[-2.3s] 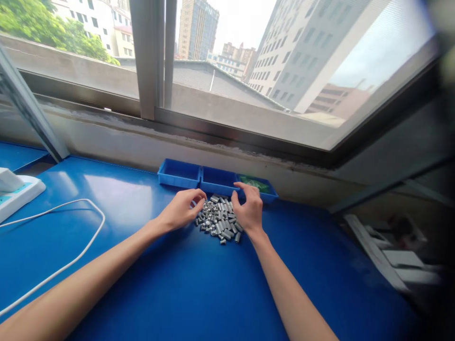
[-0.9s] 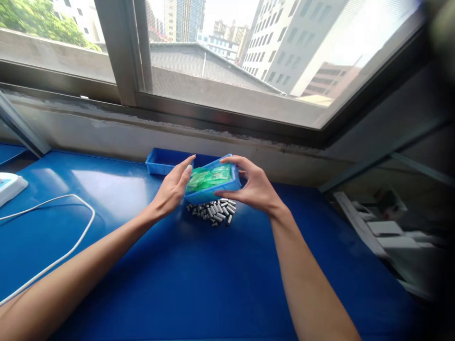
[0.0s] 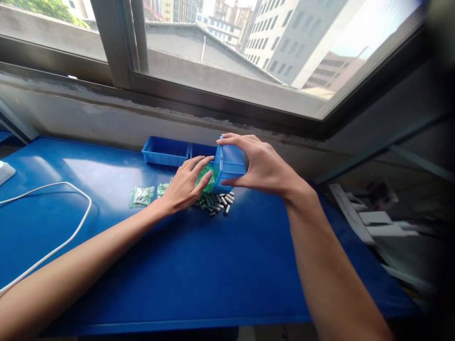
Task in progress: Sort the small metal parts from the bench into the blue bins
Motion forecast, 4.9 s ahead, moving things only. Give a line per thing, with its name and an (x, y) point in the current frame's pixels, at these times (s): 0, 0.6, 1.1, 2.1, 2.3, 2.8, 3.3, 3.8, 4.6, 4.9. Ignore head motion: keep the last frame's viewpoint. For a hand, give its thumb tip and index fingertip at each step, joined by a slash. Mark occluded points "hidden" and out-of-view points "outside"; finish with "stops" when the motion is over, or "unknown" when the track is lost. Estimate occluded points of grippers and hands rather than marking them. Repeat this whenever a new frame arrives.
blue plastic bin: (227, 166) (273, 175) (257, 167) (248, 164) stops
bunch of green parts bags: (206, 178) (195, 187) (199, 183) (200, 184) (193, 185) (193, 188) (198, 188) (204, 186) stops
left hand: (210, 173)/(213, 158) (226, 185)/(225, 181) (243, 185)/(238, 179) (196, 175)/(195, 163) (188, 178)/(186, 166) (183, 161)/(185, 158) (187, 173)/(187, 164) (199, 187)/(203, 182) stops
right hand: (222, 185)/(216, 146) (269, 189)/(268, 149) (264, 172)/(273, 156) (223, 174)/(222, 170) (205, 184)/(206, 167) (201, 188)/(209, 186) (216, 178)/(217, 177) (224, 178)/(224, 185) stops

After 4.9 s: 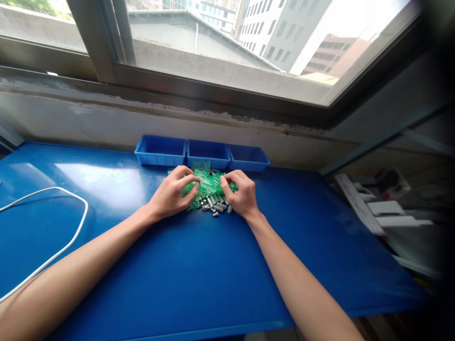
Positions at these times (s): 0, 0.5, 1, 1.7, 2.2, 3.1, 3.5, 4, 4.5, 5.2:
bunch of green parts bags: (204, 185) (207, 186) (205, 194) (201, 189) stops
small green parts bag: hidden hidden hidden (232, 159) (243, 156) (243, 156) hidden hidden hidden hidden
small green parts bag: hidden hidden hidden hidden (247, 189) (254, 177) (242, 164) (244, 157) (244, 157) hidden
small green parts bag: hidden hidden hidden hidden hidden hidden hidden (218, 180) (216, 174) (229, 162)
left hand: (197, 185)/(202, 183) (196, 184)/(202, 180) (228, 171)/(228, 168) (236, 163)/(227, 164) (237, 170)/(234, 173) (240, 173)/(237, 172) (243, 167)/(232, 171) (229, 186)/(227, 178) (225, 177)/(228, 176) (232, 158)/(227, 154)
right hand: (223, 178)/(223, 186) (226, 193)/(217, 174) (229, 188)/(223, 178) (242, 170)/(239, 164) (255, 158)/(256, 157) (246, 184)/(248, 170) (239, 180)/(240, 173) (257, 163)/(257, 162) (237, 173)/(234, 171) (237, 172)/(234, 169)

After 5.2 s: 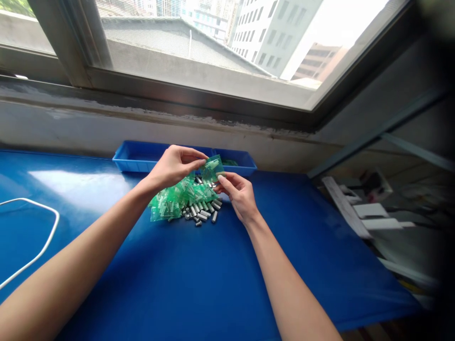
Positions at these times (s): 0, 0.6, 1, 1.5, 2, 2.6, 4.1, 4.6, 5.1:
small green parts bag: (211, 169) (230, 162) (230, 162) hidden hidden hidden hidden hidden hidden
small green parts bag: hidden (204, 191) (211, 177) (227, 161) (227, 162) hidden hidden hidden hidden
small green parts bag: hidden hidden hidden hidden (184, 177) (206, 172) (230, 161) hidden hidden
small green parts bag: hidden hidden hidden hidden hidden hidden (207, 183) (231, 161) hidden
left hand: (211, 165)/(209, 160) (209, 202)/(213, 191) (210, 174)/(210, 172) (208, 170)/(205, 168) (189, 180)/(184, 176) (202, 177)/(204, 160) (210, 172)/(207, 168) (182, 199)/(187, 184) (188, 198)/(203, 184)
right hand: (219, 179)/(217, 176) (229, 175)/(230, 168) (227, 174)/(223, 172) (228, 173)/(228, 172) (222, 178)/(222, 170) (218, 177)/(216, 173) (213, 187)/(213, 184) (231, 174)/(231, 168) (225, 176)/(222, 174)

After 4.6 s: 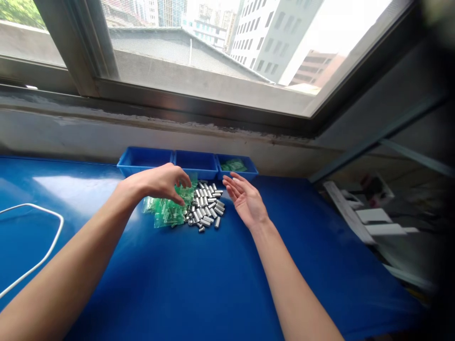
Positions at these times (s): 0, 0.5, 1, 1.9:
small green parts bag: hidden (189, 192) (208, 187) (232, 165)
left hand: (186, 204)/(190, 188) (192, 202)/(206, 188) (211, 183)/(218, 174) (187, 173)/(187, 170)
right hand: (234, 178)/(234, 173) (228, 180)/(225, 178) (224, 183)/(219, 182) (222, 183)/(221, 180)

